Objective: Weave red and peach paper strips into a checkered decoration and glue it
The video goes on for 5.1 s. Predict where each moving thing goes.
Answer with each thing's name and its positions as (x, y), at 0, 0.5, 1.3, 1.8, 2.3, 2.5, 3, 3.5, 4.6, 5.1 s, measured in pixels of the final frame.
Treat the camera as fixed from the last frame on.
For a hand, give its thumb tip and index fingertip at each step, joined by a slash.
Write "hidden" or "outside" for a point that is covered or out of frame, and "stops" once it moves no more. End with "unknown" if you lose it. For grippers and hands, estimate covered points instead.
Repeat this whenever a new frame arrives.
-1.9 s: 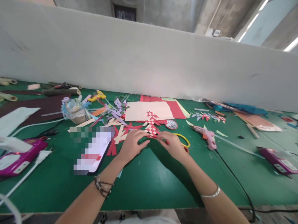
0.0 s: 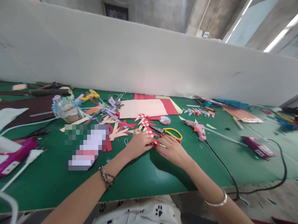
pink hot glue gun: (198, 128) (199, 129) (201, 130) (201, 142) (187, 147) (186, 146) (184, 147) (184, 147) (184, 149) (198, 147)
left hand: (154, 144)/(153, 146) (160, 144)/(156, 148) (159, 143)/(158, 145) stops
right hand: (158, 149)/(156, 150) (202, 139)/(207, 141) (207, 135)/(208, 135) (198, 153)/(209, 146) (185, 155)/(194, 149) (185, 154)/(193, 149) (186, 156)/(190, 149) (186, 155)/(190, 150) (189, 158)/(190, 151) (194, 157)/(202, 150)

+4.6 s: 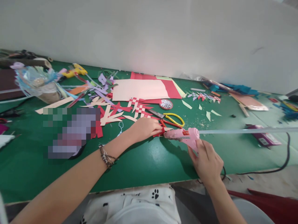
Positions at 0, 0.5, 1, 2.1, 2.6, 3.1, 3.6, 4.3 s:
red and peach woven paper decoration: (144, 114) (144, 113) (144, 112) (141, 109) (141, 111) stops
pink hot glue gun: (186, 136) (202, 135) (212, 122) (213, 124) stops
light blue tassel: (120, 130) (120, 130) (120, 130) (152, 158) (176, 153) (205, 159) (179, 152) (178, 166)
right hand: (191, 146)/(193, 140) (197, 146)/(208, 139) (212, 129)/(218, 129) (157, 156)/(148, 155) (172, 152)/(169, 151) (209, 140)/(206, 140) (171, 140)/(167, 141) (172, 147)/(167, 144)

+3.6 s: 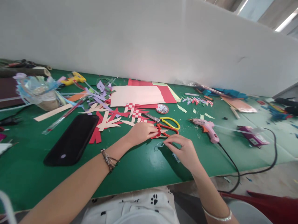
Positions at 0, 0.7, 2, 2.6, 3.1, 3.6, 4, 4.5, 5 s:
light blue tassel: (174, 154) (175, 167) (177, 157) (160, 141) (157, 138) (158, 138) (157, 138) (163, 143) (164, 144)
right hand: (167, 143)/(164, 144) (169, 149)/(164, 147) (170, 142)/(168, 140) (164, 143)/(161, 144) (163, 139)/(159, 138) (163, 140)/(158, 138) (163, 140)/(156, 137) (166, 144)/(161, 140) (169, 145)/(163, 145)

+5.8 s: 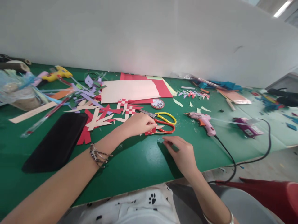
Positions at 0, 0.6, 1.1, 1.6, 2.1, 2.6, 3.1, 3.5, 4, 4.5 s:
light blue tassel: (164, 142) (162, 139) (161, 140) (160, 139) (162, 140) (162, 140) (162, 141) (162, 142) (169, 154) (174, 137)
left hand: (155, 125)/(148, 132) (155, 126)/(147, 135) (156, 127)/(145, 137) (148, 133)/(152, 132) (150, 136)/(152, 136) (152, 135)/(153, 135) (150, 134)/(151, 135) (152, 131)/(151, 134) (155, 128)/(152, 133) (157, 125)/(158, 128)
right hand: (166, 142)/(161, 140) (156, 135)/(153, 135) (157, 136)/(154, 137) (156, 135)/(154, 137) (157, 135)/(155, 137) (157, 135)/(155, 137) (157, 137)/(153, 136) (157, 137)/(153, 137) (164, 135)/(162, 134) (163, 124)/(162, 127)

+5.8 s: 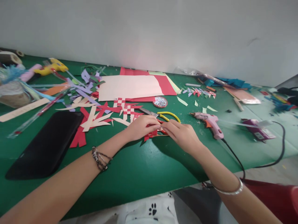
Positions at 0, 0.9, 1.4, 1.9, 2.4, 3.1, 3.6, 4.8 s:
light blue tassel: hidden (171, 137) (167, 140) (163, 144) (163, 143) (160, 141) (162, 139) hidden
left hand: (162, 126)/(159, 133) (158, 129)/(162, 129) (155, 130)/(160, 129) stops
right hand: (166, 128)/(162, 130) (165, 136)/(164, 138) (159, 137)/(159, 142) (157, 139)/(157, 142) (157, 139)/(159, 144) (158, 139)/(159, 141) (159, 139)/(159, 137) (160, 137)/(159, 140)

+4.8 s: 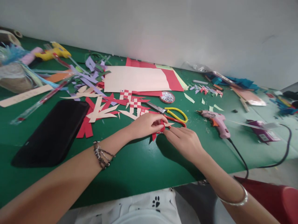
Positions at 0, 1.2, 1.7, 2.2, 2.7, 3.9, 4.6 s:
light blue tassel: hidden (163, 137) (163, 136) (164, 136) hidden hidden (172, 138)
right hand: (169, 132)/(166, 135) (163, 139)/(163, 140) (169, 134)/(166, 137) (164, 138)/(164, 136) (166, 136)/(162, 135) (165, 137)/(162, 136) (173, 140)/(169, 135)

